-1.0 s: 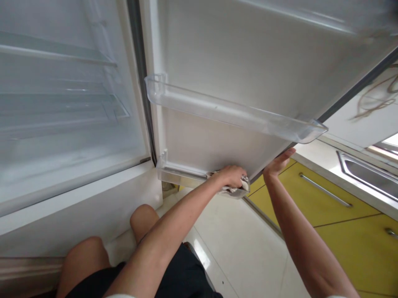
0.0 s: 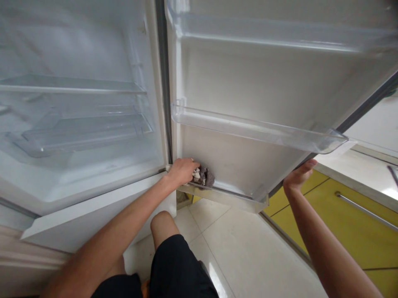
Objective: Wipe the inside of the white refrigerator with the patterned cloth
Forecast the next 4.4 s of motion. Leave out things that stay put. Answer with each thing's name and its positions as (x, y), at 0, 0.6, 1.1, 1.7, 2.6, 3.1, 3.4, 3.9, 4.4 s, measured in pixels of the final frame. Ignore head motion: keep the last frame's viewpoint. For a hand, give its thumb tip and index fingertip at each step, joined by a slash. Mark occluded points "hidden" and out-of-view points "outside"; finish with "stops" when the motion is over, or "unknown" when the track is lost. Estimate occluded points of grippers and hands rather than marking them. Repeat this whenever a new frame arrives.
patterned gray and white cloth: (201, 176) (201, 169) (210, 183) (200, 172) (163, 163) (187, 170) (214, 193) (234, 172) (190, 172)
left hand: (189, 171)/(197, 170) (193, 161)/(204, 154) (209, 191)/(209, 178) (193, 164)/(198, 164) (149, 159)/(143, 140) (171, 167)/(160, 150) (206, 201)/(191, 181) (232, 230)/(216, 193) (175, 191)/(174, 176)

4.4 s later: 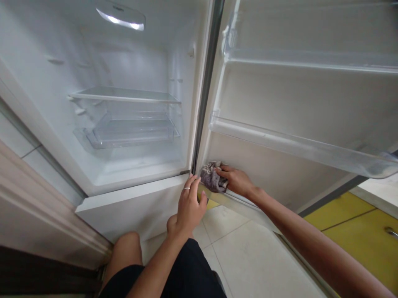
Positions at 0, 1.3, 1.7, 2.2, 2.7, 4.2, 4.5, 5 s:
patterned gray and white cloth: (213, 177) (266, 210) (281, 200) (259, 189) (209, 172) (285, 195) (266, 180) (211, 148)
white upper refrigerator door: (295, 114) (293, 106) (290, 106) (294, 109) (298, 108) (300, 108) (302, 108) (304, 111)
left hand: (200, 192)/(201, 178) (212, 190)/(212, 178) (212, 190)/(211, 178) (228, 203)/(236, 196) (225, 203)/(236, 198) (224, 205)/(236, 195) (225, 207)/(238, 195) (223, 210)/(235, 195)
right hand: (227, 181)/(214, 172) (273, 207)/(266, 209) (300, 196)/(279, 193) (274, 199)/(265, 182) (215, 172)/(207, 166) (299, 197)/(291, 193) (279, 189)/(276, 177) (221, 155)/(219, 142)

